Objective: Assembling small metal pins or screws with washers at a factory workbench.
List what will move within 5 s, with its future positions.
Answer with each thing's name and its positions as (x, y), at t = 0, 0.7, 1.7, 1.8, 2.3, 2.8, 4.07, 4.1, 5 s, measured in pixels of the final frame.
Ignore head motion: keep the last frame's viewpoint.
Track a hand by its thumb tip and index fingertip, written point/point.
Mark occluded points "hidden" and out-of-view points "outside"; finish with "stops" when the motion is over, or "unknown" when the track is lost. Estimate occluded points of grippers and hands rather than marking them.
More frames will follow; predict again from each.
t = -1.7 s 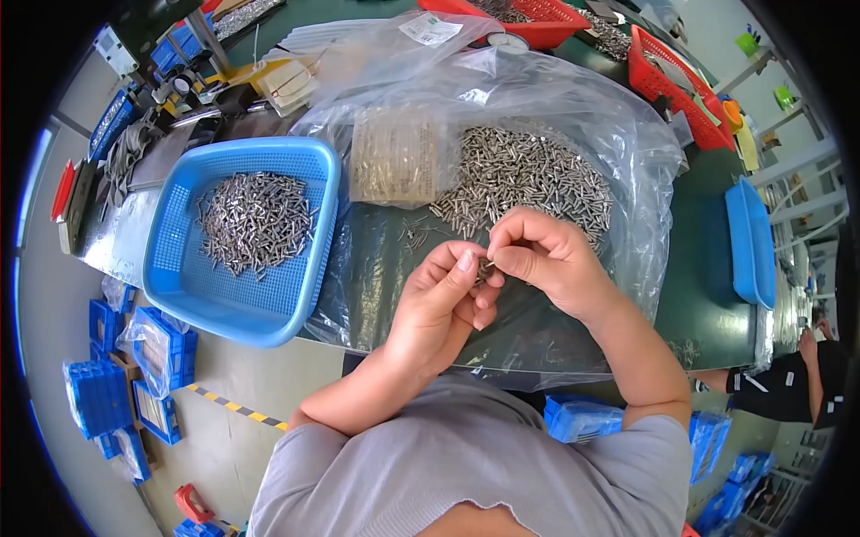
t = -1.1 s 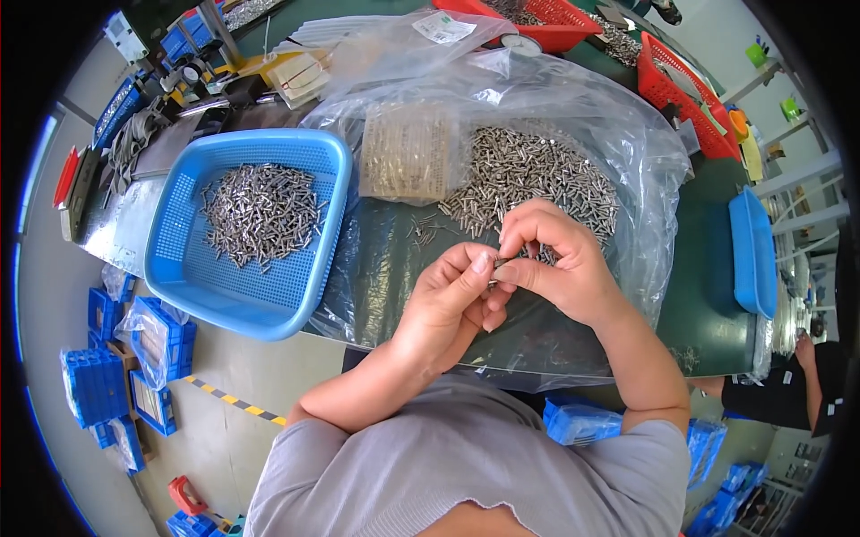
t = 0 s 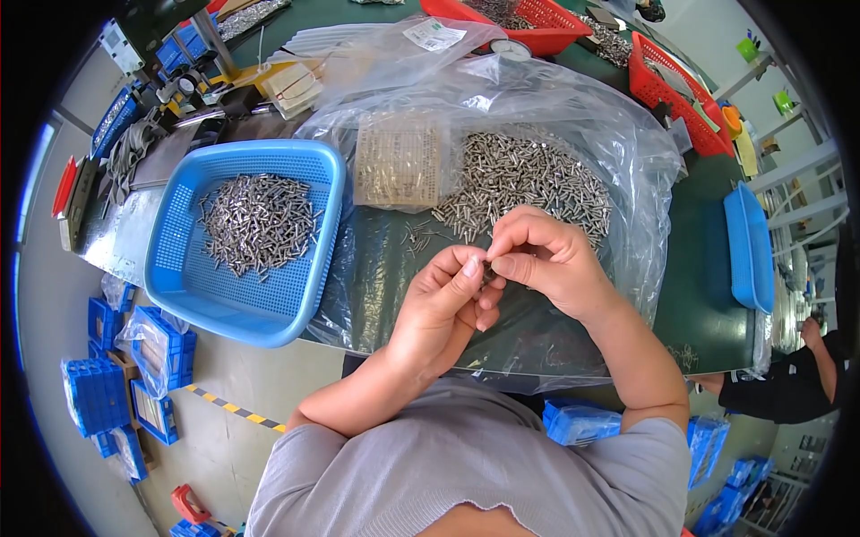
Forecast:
small round metal ring: (485, 270) (476, 276) (481, 271) (482, 271) (483, 273) (482, 274) (469, 259) (470, 259) (485, 276)
left hand: (470, 258)/(488, 260) (461, 259)/(482, 262) (462, 258)/(481, 256) (462, 256)/(482, 257) (463, 257)/(481, 260) (463, 258)/(480, 262) (450, 250)/(470, 252) (452, 251)/(471, 253) (470, 259)/(484, 271)
right hand: (497, 264)/(499, 259) (492, 280)/(502, 267) (505, 256)/(506, 249) (503, 259)/(505, 251) (504, 266)/(509, 256) (502, 268)/(507, 258) (505, 250)/(499, 239) (505, 251)/(499, 239) (497, 277)/(498, 258)

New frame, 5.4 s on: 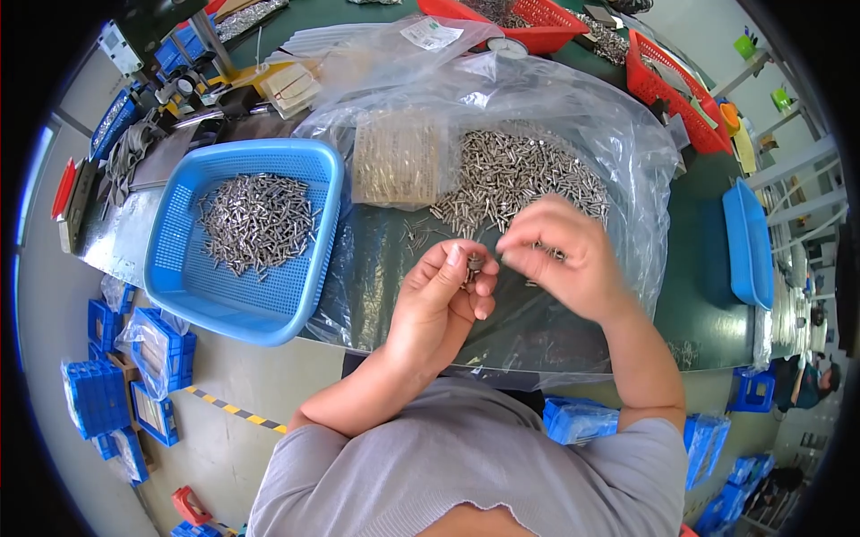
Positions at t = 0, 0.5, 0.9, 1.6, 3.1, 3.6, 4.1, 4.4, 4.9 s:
small round metal ring: (474, 262) (476, 261) (476, 262) (477, 266) (482, 278) (478, 262) (474, 258) (478, 263) (483, 267)
small metal pin: hidden hidden (506, 234) (501, 255) (484, 274) hidden hidden hidden hidden
small metal pin: hidden hidden hidden hidden hidden hidden (498, 241) (510, 230) (483, 257)
left hand: (454, 248)/(480, 251) (458, 249)/(484, 245) (456, 247)/(477, 254) (457, 250)/(477, 255) (466, 255)/(480, 271) (458, 250)/(480, 250) (457, 247)/(481, 243) (459, 252)/(479, 248) (465, 253)/(481, 254)
right hand: (512, 258)/(516, 246) (510, 250)/(512, 241) (515, 239)/(520, 230) (516, 256)/(521, 249) (492, 285)/(495, 265) (545, 297)/(536, 272) (515, 244)/(513, 233) (519, 232)/(520, 228) (494, 258)/(497, 252)

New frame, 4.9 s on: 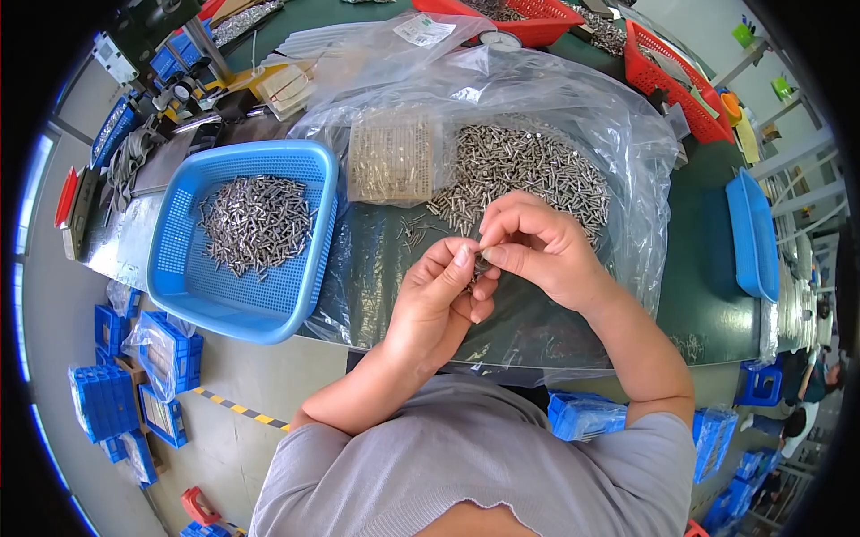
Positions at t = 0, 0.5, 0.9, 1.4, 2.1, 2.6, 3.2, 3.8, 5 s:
small metal pin: hidden hidden hidden hidden hidden (492, 242) (484, 258) (482, 259) hidden
right hand: (490, 252)/(493, 247) (497, 257)/(493, 249) (493, 268)/(491, 256) (498, 262)/(490, 239) (526, 231)/(522, 220) (505, 246)/(510, 234) (493, 257)/(496, 255) (493, 267)/(497, 249) (507, 249)/(505, 237)

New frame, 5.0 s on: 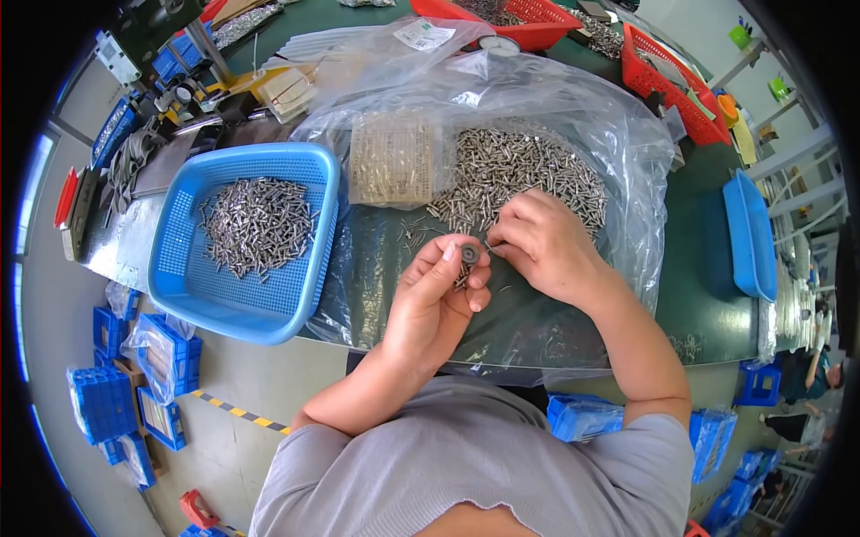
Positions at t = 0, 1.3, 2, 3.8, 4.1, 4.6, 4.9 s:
small round metal ring: (469, 254) (480, 264) (475, 267) (470, 251) (486, 261) stops
left hand: (450, 245)/(474, 240) (463, 252)/(476, 252) (463, 256)/(483, 260) (452, 242)/(470, 238) (470, 247)/(486, 248) (468, 250)/(481, 264) (468, 248)/(487, 253)
right hand: (506, 251)/(504, 239) (494, 256)/(500, 255) (488, 266)/(496, 250) (499, 233)/(499, 233) (500, 249)/(504, 249) (481, 264)/(486, 246) (491, 264)/(500, 246)

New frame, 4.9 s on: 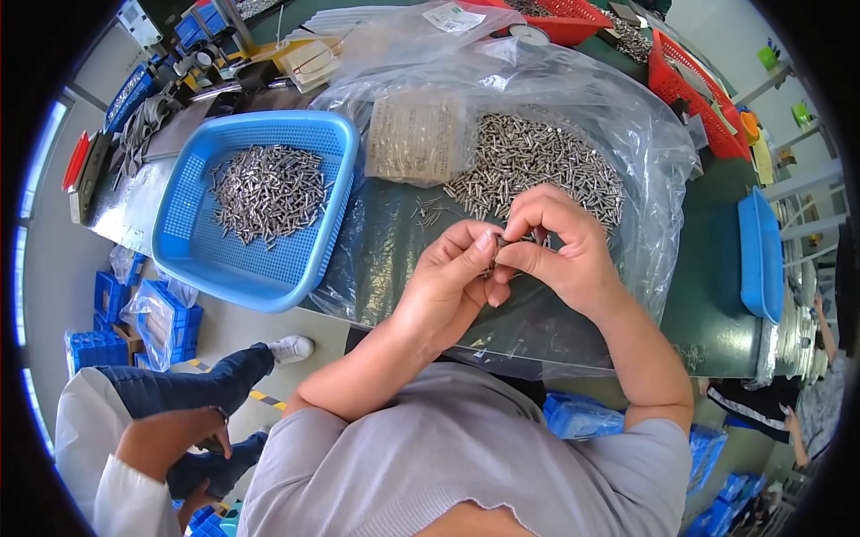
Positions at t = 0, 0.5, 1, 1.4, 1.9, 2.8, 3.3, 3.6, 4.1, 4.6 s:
right hand: (505, 249)/(515, 233) (522, 228)/(527, 219) (515, 233)/(523, 228) (522, 234)/(525, 234) (505, 253)/(511, 237) (521, 255)/(520, 241) (529, 236)/(534, 236) (524, 243)/(527, 242) (526, 250)/(532, 246) (531, 253)/(539, 239)

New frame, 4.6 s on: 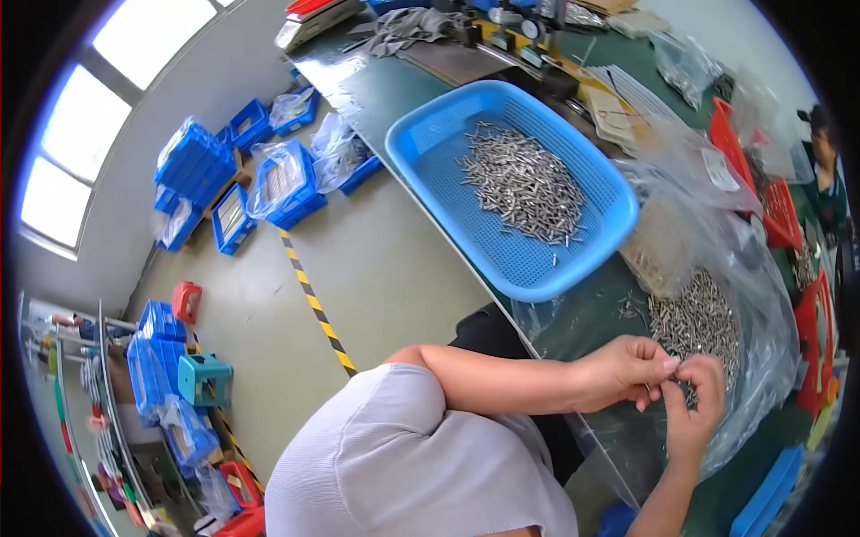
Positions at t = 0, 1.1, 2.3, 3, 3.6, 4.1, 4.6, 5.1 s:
small round metal ring: hidden (658, 359) (638, 360) (632, 341) (637, 329) (649, 355) (654, 360) (653, 366)
bunch of metal pins: hidden (642, 369) hidden (622, 350) (624, 341) (636, 365) (641, 368) (641, 373)
left hand: (673, 360)/(667, 373) (656, 345)/(661, 353) (642, 342)/(647, 347) (637, 322)/(649, 325) (635, 318)/(647, 324) (646, 340)/(656, 344) (651, 343)/(658, 352) (653, 348)/(658, 356)
right hand: (668, 382)/(684, 377) (682, 364)/(683, 359) (657, 370)/(653, 367) (650, 360)/(657, 357) (655, 347)/(663, 346) (676, 360)/(675, 356) (675, 364)/(667, 368) (670, 365)/(668, 375)

